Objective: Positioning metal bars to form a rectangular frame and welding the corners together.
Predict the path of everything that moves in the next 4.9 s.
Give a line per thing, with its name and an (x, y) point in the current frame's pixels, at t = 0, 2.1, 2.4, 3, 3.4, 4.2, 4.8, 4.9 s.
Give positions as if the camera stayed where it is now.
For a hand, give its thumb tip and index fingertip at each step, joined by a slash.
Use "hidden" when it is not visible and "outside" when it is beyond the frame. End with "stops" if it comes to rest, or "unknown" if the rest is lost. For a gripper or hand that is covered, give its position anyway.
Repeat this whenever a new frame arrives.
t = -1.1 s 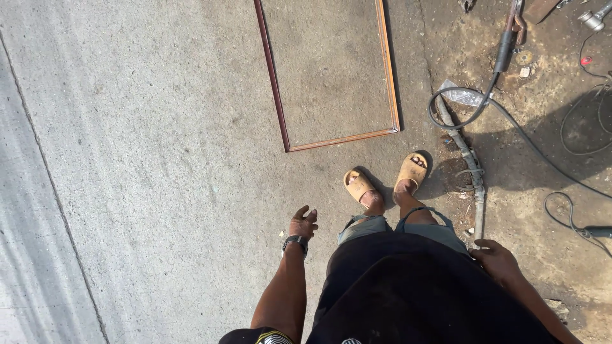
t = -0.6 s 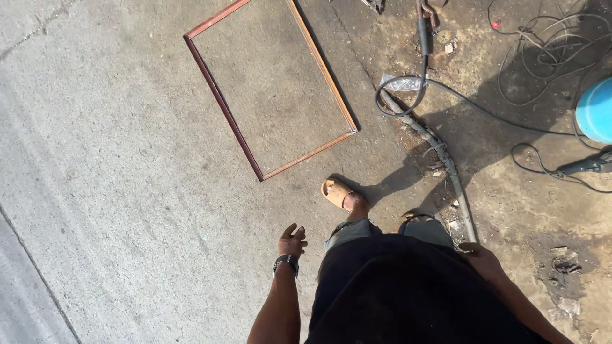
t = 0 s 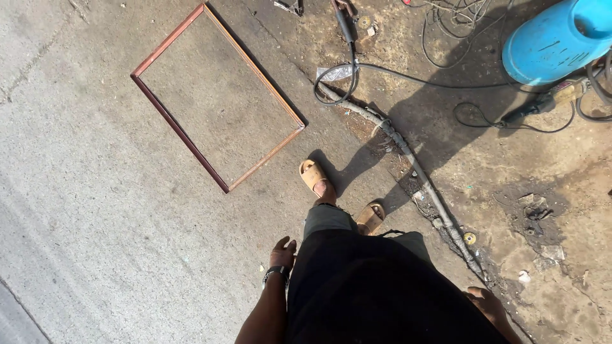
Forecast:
metal welding ground clamp: (291, 8) (291, 8) (291, 8) (297, 11) (300, 14) (247, 15) (249, 17) (251, 17)
left hand: (295, 241)/(290, 238) (215, 21)/(221, 24) (232, 39)/(237, 41) (240, 32)/(244, 34) (242, 36)/(246, 39) (245, 38)/(249, 38) (245, 43)/(249, 44) (246, 43)/(250, 44)
right hand: (462, 291)/(466, 286) (289, 1)/(289, 9) outside (298, 20)/(305, 13) (305, 22)/(308, 18) (251, 10)/(250, 6) (261, 5)/(242, 13) (263, 7)/(243, 12)

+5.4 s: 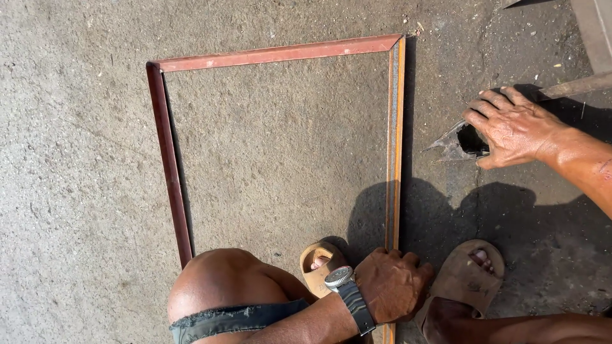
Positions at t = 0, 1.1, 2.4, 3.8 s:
metal welding ground clamp: (454, 144) (431, 147) (378, 148) (377, 137)
left hand: (428, 294)/(428, 271) (424, 292)/(424, 266) (419, 284)/(415, 267) (423, 279)/(429, 266)
right hand: (477, 167)/(463, 112) (450, 177)/(451, 119) (398, 168)/(382, 120) outside

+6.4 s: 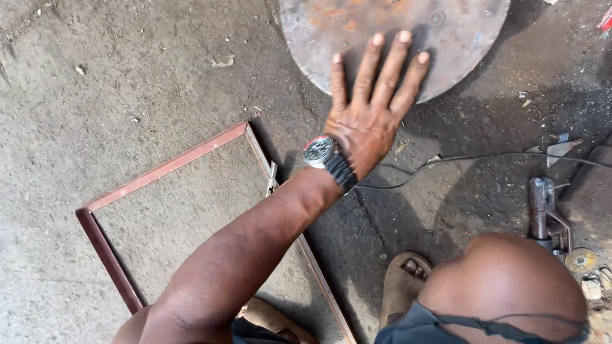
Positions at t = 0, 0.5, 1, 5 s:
welding electrode holder with black grip: (545, 220) (545, 220) (545, 220) outside
T-shaped steel pipe hammer: hidden hidden (405, 269) (188, 300)
left hand: (384, 103)/(425, 56) (357, 244)/(420, 251) (338, 342)/(347, 272) outside

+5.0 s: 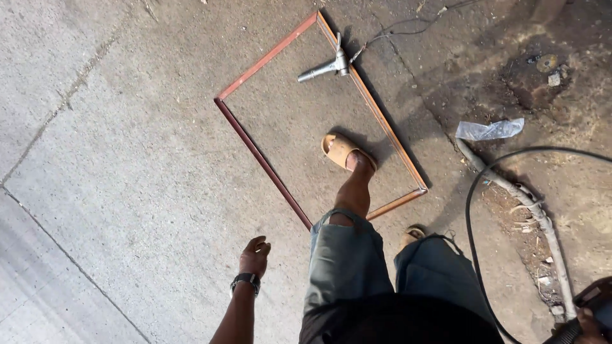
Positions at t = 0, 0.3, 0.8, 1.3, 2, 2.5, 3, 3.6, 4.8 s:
welding electrode holder with black grip: (589, 311) (600, 334) outside outside (373, 312) (370, 274) (346, 280) (350, 271) (341, 286)
left hand: (269, 246)/(267, 240) (381, 299)/(380, 284) outside outside (327, 278)/(326, 271) (326, 245)/(321, 238) (325, 241)/(321, 236) (333, 247)/(325, 239) (314, 230)/(310, 225)
right hand: (587, 303)/(578, 320) (565, 330)/(579, 339) outside outside (398, 286)/(401, 284) (385, 271)/(396, 264) (355, 278)/(370, 268) (360, 265)/(374, 260) (359, 276)/(364, 268)

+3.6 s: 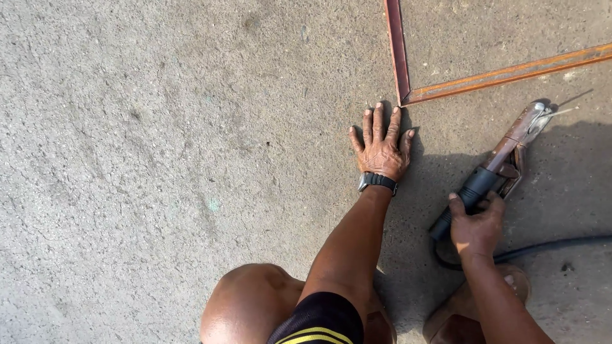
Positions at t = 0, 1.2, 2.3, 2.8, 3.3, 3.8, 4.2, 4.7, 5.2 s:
welding electrode holder with black grip: (492, 172) (526, 171) (451, 170) (443, 166) (440, 166) (442, 167) (443, 169) (438, 168) (437, 167)
left hand: (411, 131)/(398, 107) (400, 54)/(380, 53) (395, 54)/(382, 55) (395, 54)/(380, 59) (397, 54)/(380, 61) (391, 60)/(376, 56) (396, 53)/(378, 58) stops
right hand: (453, 195)/(489, 192) (495, 200)/(502, 188) (452, 196)/(447, 181) (443, 185)/(451, 158) (439, 186)/(446, 158) (441, 187)/(448, 160) (440, 189)/(446, 162) stops

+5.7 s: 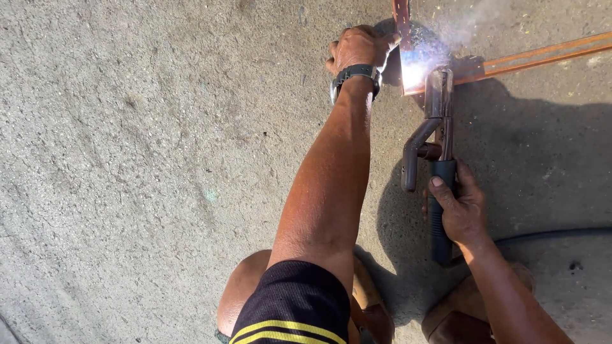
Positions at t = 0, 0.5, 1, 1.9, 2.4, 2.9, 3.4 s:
left hand: (398, 37)/(383, 40) (388, 38)/(373, 41) (399, 37)/(382, 41) (321, 76)/(295, 55) stops

